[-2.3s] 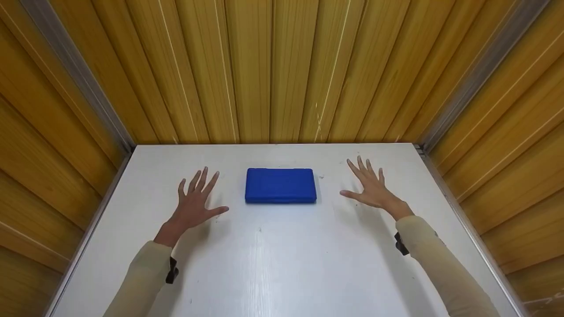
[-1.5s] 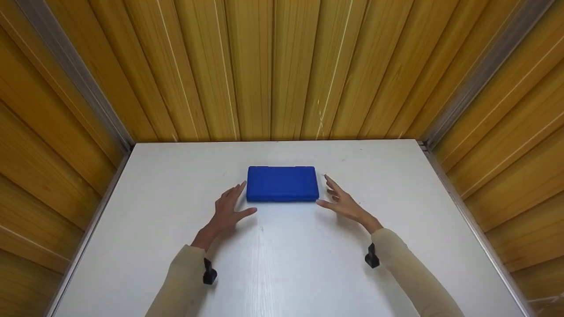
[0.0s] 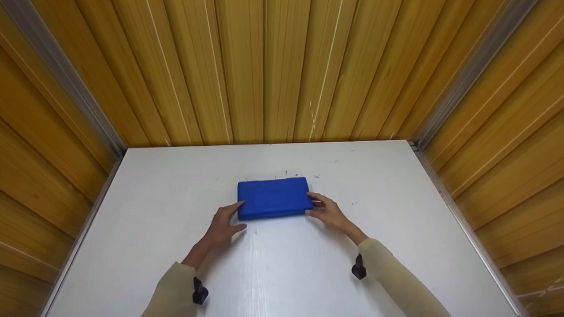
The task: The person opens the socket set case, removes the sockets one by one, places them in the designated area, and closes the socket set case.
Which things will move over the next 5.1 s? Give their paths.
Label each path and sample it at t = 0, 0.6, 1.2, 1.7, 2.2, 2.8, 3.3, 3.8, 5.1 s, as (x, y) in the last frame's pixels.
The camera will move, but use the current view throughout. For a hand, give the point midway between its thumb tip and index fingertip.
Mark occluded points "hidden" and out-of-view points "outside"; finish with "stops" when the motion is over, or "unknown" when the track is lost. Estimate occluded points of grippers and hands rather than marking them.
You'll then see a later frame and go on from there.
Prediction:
blue plastic socket set case: (274, 198) (274, 208) (273, 207) (273, 206) (273, 207) (273, 203) (273, 204) (274, 203) (268, 216)
left hand: (249, 215) (248, 229) (250, 220) (249, 219) (249, 219) (253, 214) (254, 215) (254, 216) (243, 225)
right hand: (311, 205) (312, 216) (306, 213) (305, 213) (307, 209) (309, 195) (285, 204) (286, 203) (307, 221)

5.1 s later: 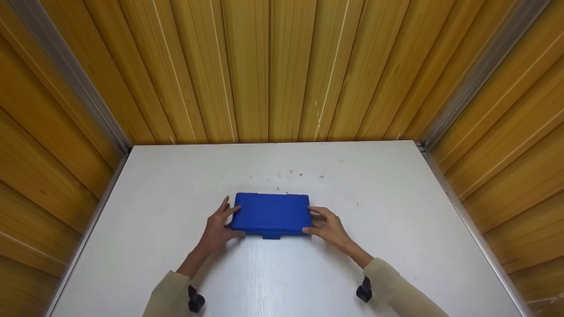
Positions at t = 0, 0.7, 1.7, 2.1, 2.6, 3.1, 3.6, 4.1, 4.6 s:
left hand: (246, 223) (251, 225) (246, 205) (246, 222) (245, 224) (246, 224) (246, 225) stops
right hand: (311, 221) (313, 223) (314, 210) (315, 201) (315, 192) (317, 205) (317, 207) (317, 209) (318, 212)

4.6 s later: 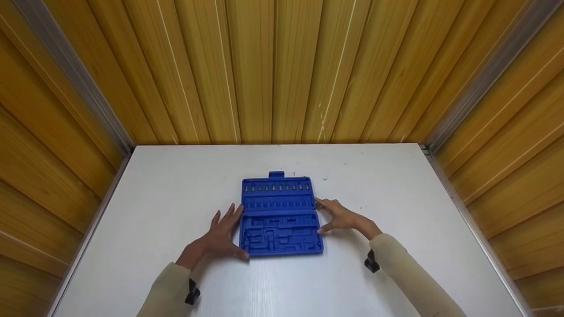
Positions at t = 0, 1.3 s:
right hand: (321, 217) (306, 197)

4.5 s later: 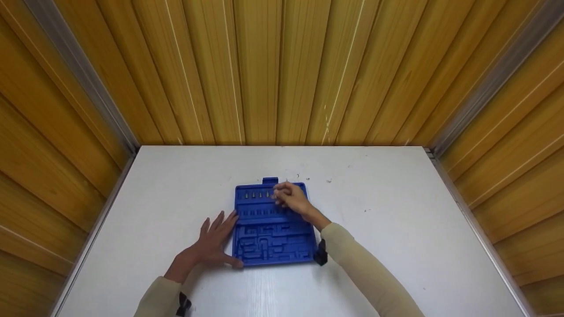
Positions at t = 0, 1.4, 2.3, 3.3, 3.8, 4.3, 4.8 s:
small metal bit socket: (274, 195) (321, 197) (322, 200) stops
right hand: (280, 193) (325, 201) (325, 203) (319, 201) (322, 202) (321, 201) (321, 195)

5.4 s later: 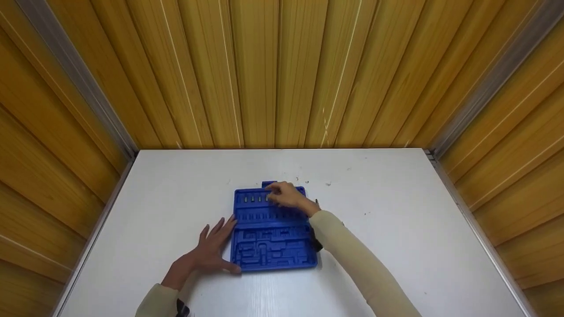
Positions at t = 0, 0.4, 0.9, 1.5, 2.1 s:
right hand: (272, 196) (254, 199) (250, 199) (249, 202) (253, 203)

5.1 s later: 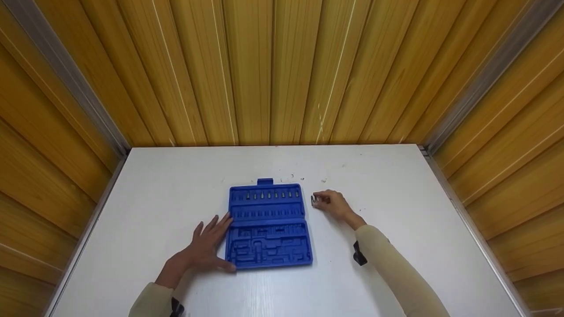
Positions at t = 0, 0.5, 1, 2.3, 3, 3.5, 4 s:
right hand: (320, 202) (320, 202) (322, 199) (259, 197) (251, 196) (250, 199) (256, 197)

